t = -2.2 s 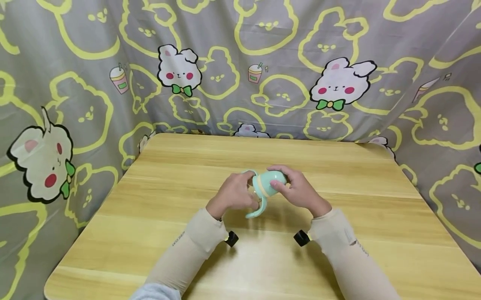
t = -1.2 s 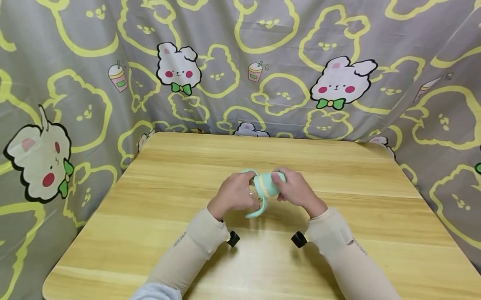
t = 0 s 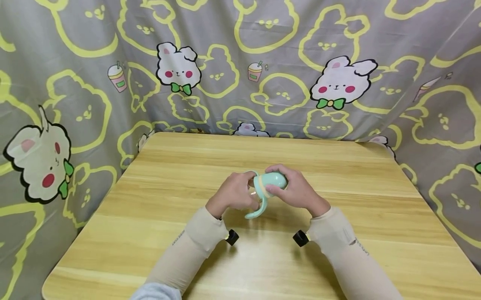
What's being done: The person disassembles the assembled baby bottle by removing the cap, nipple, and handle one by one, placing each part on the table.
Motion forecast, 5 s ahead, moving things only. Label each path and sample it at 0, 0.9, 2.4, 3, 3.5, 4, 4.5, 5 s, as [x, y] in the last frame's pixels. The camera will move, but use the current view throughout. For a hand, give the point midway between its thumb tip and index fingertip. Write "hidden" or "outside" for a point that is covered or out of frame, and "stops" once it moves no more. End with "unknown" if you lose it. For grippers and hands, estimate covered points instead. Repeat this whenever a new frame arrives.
baby bottle with mint handles: [253, 191] [253, 191] [254, 191] [251, 189] [252, 190] [242, 191] [246, 191] [247, 191]
mint green dome cap: [275, 182] [274, 181] [274, 180] [272, 179] [273, 179] [286, 171] [300, 164] [305, 165]
left hand: [259, 197] [256, 195] [256, 195] [254, 194] [255, 196] [244, 197] [248, 197] [251, 197]

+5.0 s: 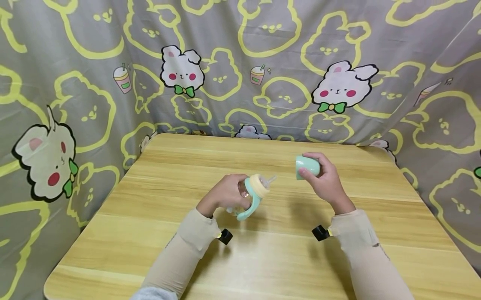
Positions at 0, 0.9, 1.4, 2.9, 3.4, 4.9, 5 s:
mint green dome cap: [307, 167] [314, 170] [319, 174] [335, 190] stops
right hand: [303, 163] [313, 167] [319, 170] [335, 187] [334, 190] [335, 187] [335, 186]

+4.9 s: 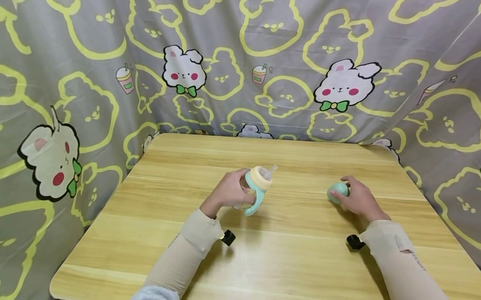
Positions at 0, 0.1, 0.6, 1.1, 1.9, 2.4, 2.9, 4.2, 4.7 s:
baby bottle with mint handles: [252, 186] [252, 186] [253, 186] [256, 184] [260, 183] stops
clear nipple with cream collar: [262, 176] [262, 176] [262, 176] [265, 175] [270, 173] [273, 172] stops
left hand: [259, 190] [259, 190] [260, 190] [262, 190] [266, 189] [269, 188] [269, 190] stops
right hand: [338, 186] [338, 185] [336, 177] [310, 172] [286, 163] [274, 165] [273, 167] [275, 174] [272, 170]

